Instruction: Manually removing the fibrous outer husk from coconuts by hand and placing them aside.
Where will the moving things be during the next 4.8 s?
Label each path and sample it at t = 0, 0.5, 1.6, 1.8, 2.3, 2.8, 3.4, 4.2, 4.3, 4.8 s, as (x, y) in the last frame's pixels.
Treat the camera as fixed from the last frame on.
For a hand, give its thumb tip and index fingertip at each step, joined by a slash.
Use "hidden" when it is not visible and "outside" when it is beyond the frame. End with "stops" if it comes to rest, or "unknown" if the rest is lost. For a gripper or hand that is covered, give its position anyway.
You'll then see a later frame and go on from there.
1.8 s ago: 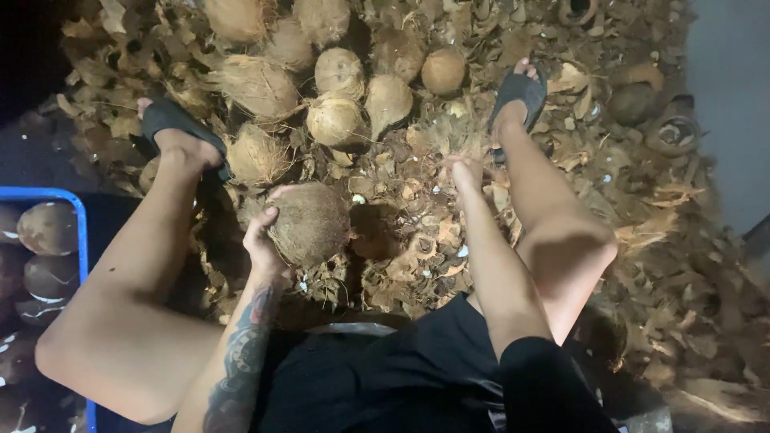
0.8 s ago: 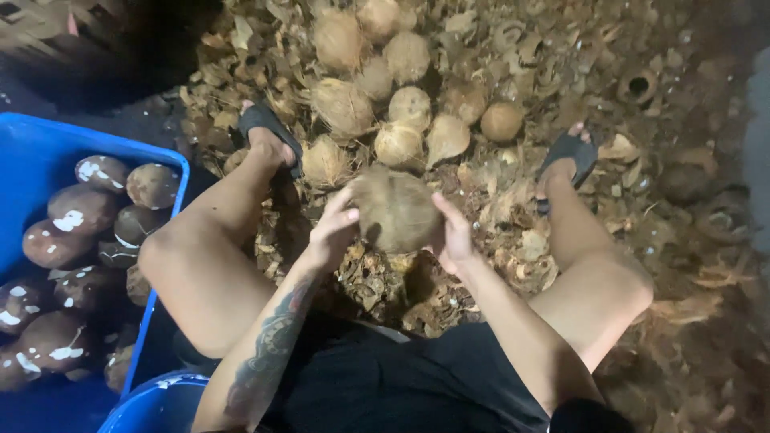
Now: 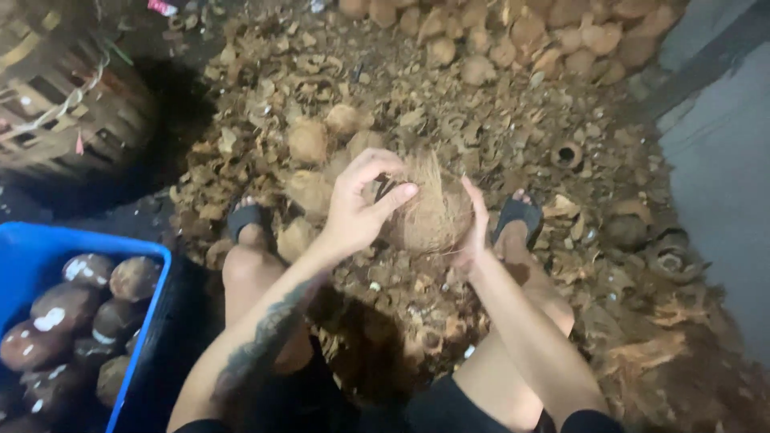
brown fibrous coconut: (431, 212) (417, 197) (410, 188) (419, 206) (462, 183) (530, 211) (563, 184) (486, 187) (468, 194) (424, 199)
left hand: (416, 188)/(407, 174) (404, 165)/(404, 168) (378, 152)/(378, 161) (375, 127)/(372, 133) (383, 161)/(382, 160) (485, 195)/(494, 154) (457, 242)/(455, 245) (449, 165)/(457, 152) (448, 175)/(456, 162) (417, 173)/(415, 179)
right hand: (461, 186)/(427, 186) (445, 171)/(435, 167) (421, 176)/(437, 162) (446, 176)/(426, 187) (495, 178)/(506, 180) (572, 206)/(573, 208) (606, 173)/(568, 175) (507, 178)/(518, 178) (481, 181)/(497, 182) (424, 186)/(439, 162)

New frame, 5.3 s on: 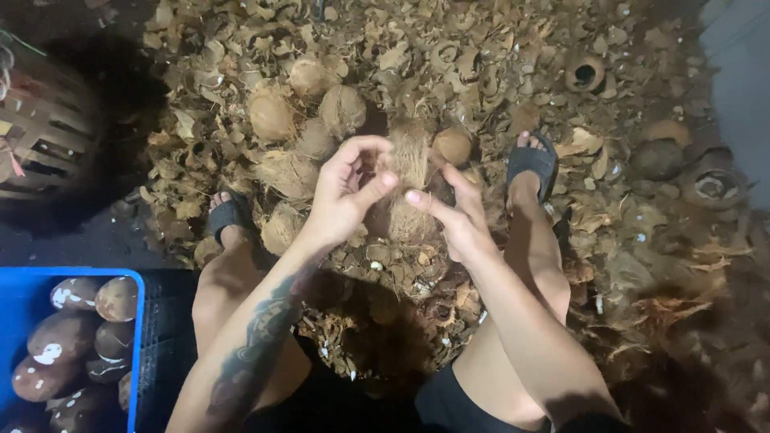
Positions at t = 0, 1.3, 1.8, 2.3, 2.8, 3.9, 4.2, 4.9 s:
brown fibrous coconut: (405, 196) (386, 177) (539, 142) (621, 170) (541, 163) (466, 159) (448, 178) (486, 158)
left hand: (399, 174)/(393, 147) (353, 148)/(352, 145) (335, 140)/(327, 132) (435, 234)/(433, 233) (428, 183)/(426, 196) (403, 198)/(402, 193) (422, 210)/(423, 168) (418, 225)/(418, 225)
right hand: (401, 181)/(426, 143) (402, 155)/(427, 163) (585, 137)/(561, 131) (676, 164)/(638, 156) (576, 145)/(568, 147) (507, 138)/(471, 147) (484, 138)/(449, 150) (527, 145)/(480, 138)

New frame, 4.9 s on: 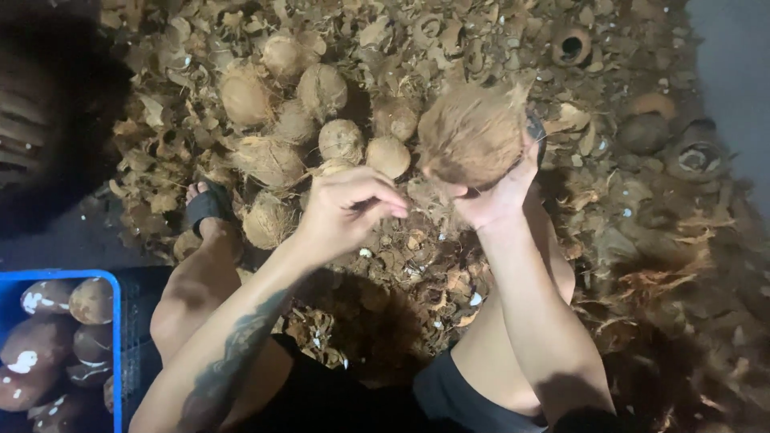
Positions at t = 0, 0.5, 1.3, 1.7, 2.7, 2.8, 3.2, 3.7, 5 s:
brown fibrous coconut: (474, 136) (419, 168) (426, 170) (430, 161) (441, 160) (436, 163) (447, 159) (584, 151) (397, 207)
left hand: (405, 209)/(405, 209) (404, 188)/(403, 160) (404, 189)/(407, 184) (401, 179)/(398, 179) (392, 188)/(390, 174) (412, 205)/(410, 171) (399, 200)/(414, 211) (410, 204)/(410, 202) (382, 232)/(380, 142)
right hand: (517, 121)/(467, 115) (448, 143)/(410, 157) (459, 142)/(428, 160) (468, 138)/(439, 153) (485, 133)/(430, 139) (473, 141)/(420, 150) (487, 131)/(439, 135) (633, 144)/(581, 132) (409, 180)/(418, 148)

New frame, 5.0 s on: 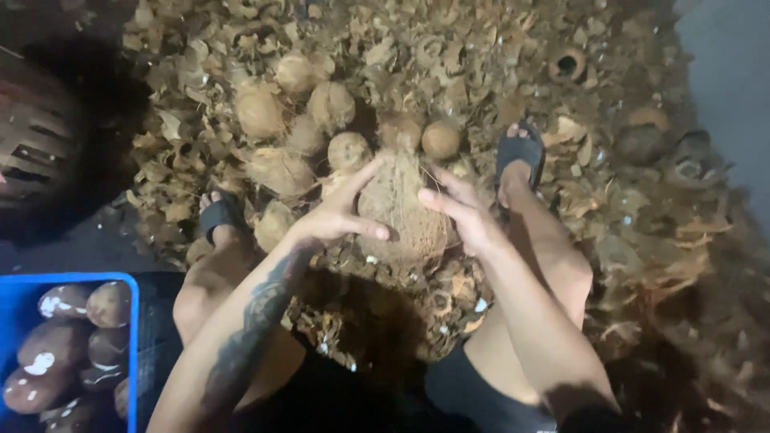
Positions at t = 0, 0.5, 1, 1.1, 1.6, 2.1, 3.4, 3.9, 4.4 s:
brown fibrous coconut: (404, 214) (370, 168) (375, 153) (374, 152) (384, 187) (370, 169) (369, 175) (365, 164) (369, 166)
left hand: (390, 238)/(387, 155) (377, 185)/(343, 128) (369, 166)/(325, 119) (374, 163)/(335, 118) (376, 158)/(372, 152) (343, 146)/(359, 145) (328, 161)/(345, 139) (330, 147)/(348, 134) (322, 153)/(334, 148)
right hand: (415, 188)/(423, 160) (390, 161)/(395, 145) (444, 106)/(435, 105) (444, 104)/(432, 100) (474, 110)/(456, 106) (401, 161)/(403, 144) (435, 132)/(424, 142) (433, 152)/(423, 137) (456, 131)/(452, 123)

